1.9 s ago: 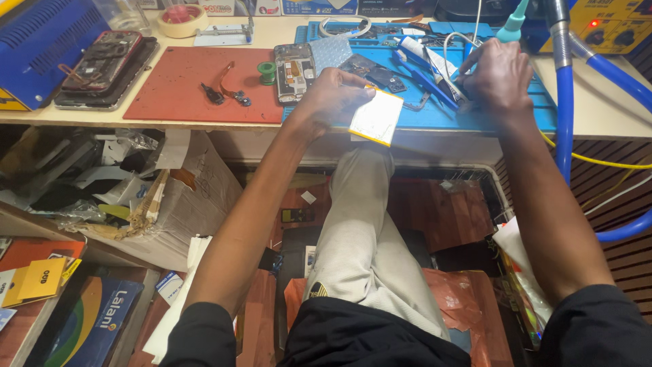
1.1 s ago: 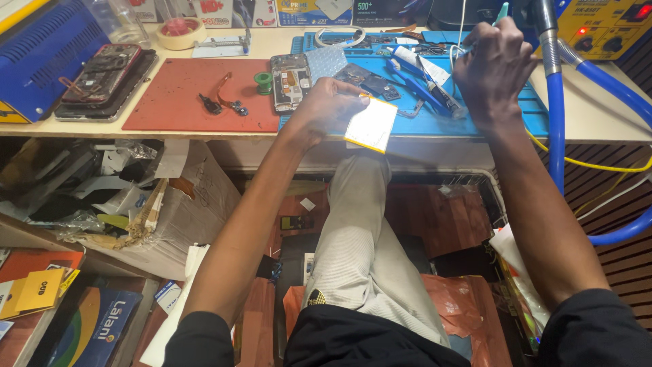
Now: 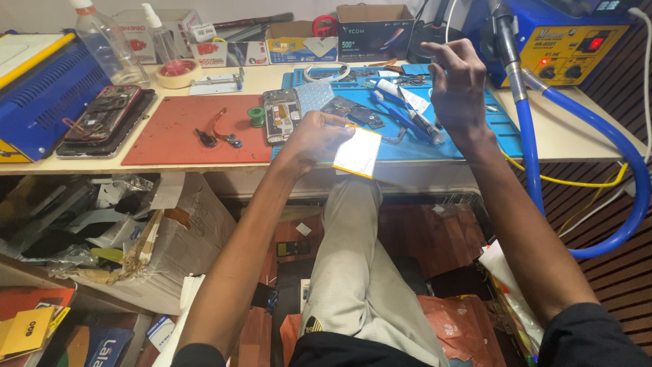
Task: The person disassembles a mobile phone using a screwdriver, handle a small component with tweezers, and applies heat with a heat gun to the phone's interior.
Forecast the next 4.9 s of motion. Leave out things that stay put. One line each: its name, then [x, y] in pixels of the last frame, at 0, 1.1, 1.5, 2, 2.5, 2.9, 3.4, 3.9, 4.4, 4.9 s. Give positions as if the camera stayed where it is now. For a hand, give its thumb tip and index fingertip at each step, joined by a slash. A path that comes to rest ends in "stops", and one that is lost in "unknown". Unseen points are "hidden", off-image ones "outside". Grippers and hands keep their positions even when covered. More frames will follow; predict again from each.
blue-handled tweezers: hidden [433, 85] [450, 64] [468, 58] [392, 66] [401, 78] [376, 94] stops
right hand: [433, 67]/[425, 49] [441, 53]/[438, 48] [465, 43]/[488, 18] [494, 22]/[525, 19] [403, 73]/[388, 71] [395, 78]/[387, 83] [367, 111]/[370, 89] stops

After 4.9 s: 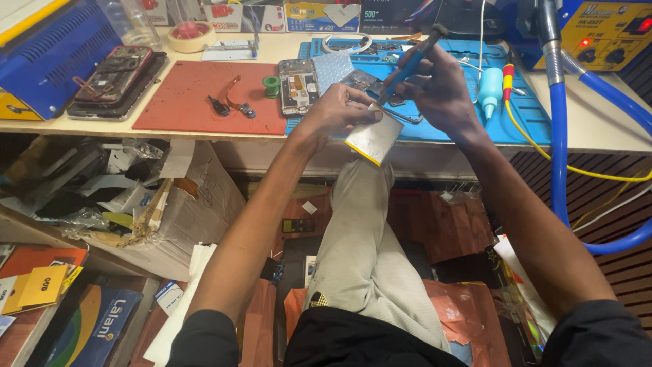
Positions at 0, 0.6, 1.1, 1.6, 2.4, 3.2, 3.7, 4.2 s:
blue-handled tweezers: [410, 65] [408, 66] [447, 59] [452, 83] stops
black heat gun with blue hose: [548, 25] [548, 25] [548, 25] [548, 25] [549, 20] [596, 15] outside [577, 1]
right hand: [400, 85]/[403, 61] [398, 85]/[402, 63] [439, 80]/[453, 51] [540, 33]/[560, 27] [572, 31]/[538, 36] [630, 37]/[631, 40] outside outside/[637, 8]

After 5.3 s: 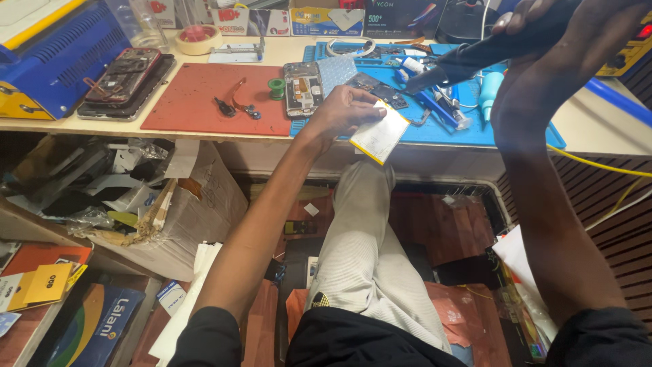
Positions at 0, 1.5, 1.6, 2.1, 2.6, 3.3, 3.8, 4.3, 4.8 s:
white phone battery with yellow edges: [380, 134] [380, 135] [379, 135] [378, 135] [379, 135] [380, 136] [380, 133] [382, 104] [365, 104]
black heat gun with blue hose: [496, 49] [483, 55] [484, 54] [480, 54] [480, 55] [480, 55] [514, 14] [444, 19] [356, 46]
left hand: [384, 115]/[380, 106] [385, 118]/[384, 103] [384, 117]/[383, 103] [384, 117]/[378, 90] [385, 118]/[379, 87] [386, 117]/[380, 87] [385, 113]/[379, 89] [385, 76]/[396, 80] [367, 49]/[381, 71]
right hand: [581, 26]/[587, 1] [563, 18]/outside [564, 18]/outside [557, 23]/outside [559, 11]/outside [557, 16]/outside [614, 8]/outside [484, 37]/[489, 21] [394, 101]/[391, 89]

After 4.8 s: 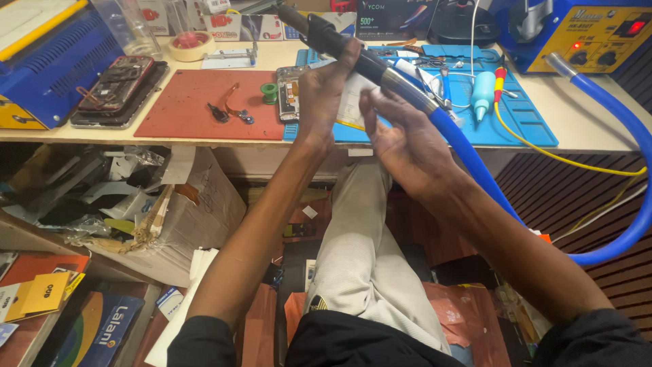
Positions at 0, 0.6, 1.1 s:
white phone battery with yellow edges: [352, 104] [357, 103] [371, 101]
black heat gun with blue hose: [341, 47] [344, 43] [413, 18]
left hand: [352, 49]/[368, 71] [354, 56]/[369, 70] [370, 55]/[383, 72]
right hand: [381, 101]/[378, 88] [372, 110]/[392, 72] [462, 58]/[462, 22]

